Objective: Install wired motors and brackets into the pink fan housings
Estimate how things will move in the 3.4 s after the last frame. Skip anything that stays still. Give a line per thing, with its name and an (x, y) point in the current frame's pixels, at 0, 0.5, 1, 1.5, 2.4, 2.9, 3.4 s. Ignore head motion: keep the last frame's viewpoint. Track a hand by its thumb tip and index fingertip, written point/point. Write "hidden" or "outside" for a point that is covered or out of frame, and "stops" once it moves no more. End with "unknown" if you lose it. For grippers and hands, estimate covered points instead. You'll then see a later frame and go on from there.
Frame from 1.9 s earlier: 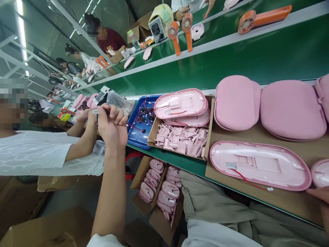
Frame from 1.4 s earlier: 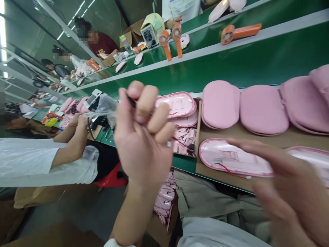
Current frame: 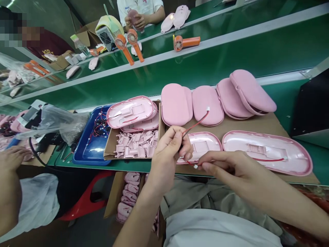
black motor with red and black wires: (184, 141) (203, 152) (200, 149) (198, 146) (188, 148) stops
black motor with red and black wires: hidden hidden (139, 147) hidden hidden hidden (158, 160)
left hand: (187, 127)/(184, 143) (197, 154)/(197, 155) (155, 141)/(157, 139) (160, 143)/(158, 145) (161, 148)/(162, 150) (162, 148)/(163, 151) (150, 142)/(160, 145)
right hand: (199, 162)/(199, 175) (191, 159)/(190, 165) (193, 154)/(191, 143) (189, 144)/(191, 146) (183, 151)/(183, 147) unknown

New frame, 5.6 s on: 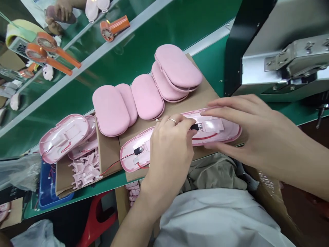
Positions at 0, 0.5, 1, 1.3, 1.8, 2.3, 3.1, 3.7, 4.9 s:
pink oval fan housing: (141, 150) (141, 150) (141, 150) (155, 148) (159, 146) (149, 147) stops
pink oval fan housing: (212, 128) (216, 127) (194, 132) stops
black motor with red and black wires: (138, 151) (138, 151) (136, 153) (143, 151) (138, 154) (133, 156) (133, 156) (133, 156) hidden
small pink plastic bracket: hidden hidden hidden hidden hidden hidden (79, 183) (102, 179) (138, 154)
left hand: (188, 129)/(195, 125) (191, 123)/(200, 127) (129, 154)/(135, 149) (126, 159)/(138, 156) (124, 163)/(135, 161) (85, 178)/(92, 176) (69, 183)/(67, 182) (95, 187)/(107, 185) (136, 173)/(137, 156)
right hand: (206, 136)/(200, 115) (213, 136)/(201, 116) (161, 155)/(146, 138) (159, 155)/(143, 138) (148, 157)/(139, 141) unknown

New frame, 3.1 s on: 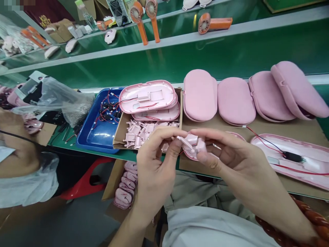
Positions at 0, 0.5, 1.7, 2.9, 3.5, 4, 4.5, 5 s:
small pink plastic bracket: (198, 144) (221, 153) (212, 145) (210, 144) (211, 143) stops
small pink plastic bracket: (185, 143) hidden hidden hidden (225, 166) (325, 204) (324, 155) (307, 155)
left hand: (181, 138)/(190, 137) (209, 157)/(216, 160) (200, 162)/(206, 146) (199, 153)/(206, 151) (221, 164)/(236, 139) (298, 188)/outside (271, 166)/(291, 163) (270, 164)/(288, 163)
right hand: (195, 151)/(190, 134) (220, 156)/(219, 149) (210, 143)/(207, 146) (213, 146)/(210, 149) (219, 149)/(212, 146) (325, 224)/(318, 197) outside/(304, 146) (306, 151)/(294, 154)

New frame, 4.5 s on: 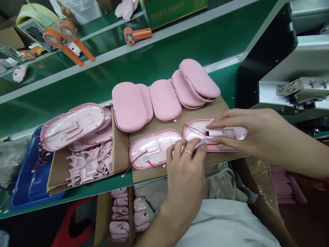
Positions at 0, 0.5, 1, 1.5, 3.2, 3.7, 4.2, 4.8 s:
pink oval fan housing: (156, 148) (156, 148) (156, 148) (162, 146) (100, 163) (86, 167) (79, 170) (81, 173)
pink oval fan housing: (215, 135) (215, 135) (215, 135) (210, 135) (86, 159) (73, 163) (70, 164) (81, 165)
left hand: (197, 152)/(206, 144) (196, 150)/(207, 145) (196, 150)/(207, 144) (161, 160)/(164, 129) (69, 175)/(75, 143) (75, 180)/(57, 148) (73, 181)/(56, 151) (132, 140)/(119, 112)
right hand: (215, 131)/(210, 128) (211, 132)/(211, 135) (212, 131)/(211, 137) (213, 134)/(211, 135) (167, 161)/(153, 163) unknown

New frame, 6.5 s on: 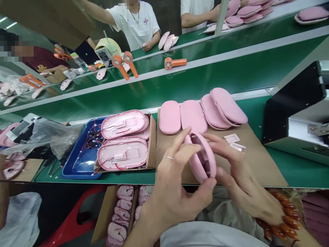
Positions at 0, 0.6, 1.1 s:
pink oval fan housing: (197, 159) (182, 159) (185, 161)
pink oval fan housing: (207, 155) (242, 160) hidden
left hand: (213, 178)/(209, 150) (185, 163)/(178, 144) (181, 167)/(180, 156)
right hand: (217, 171)/(212, 141) (261, 157)/(247, 135) unknown

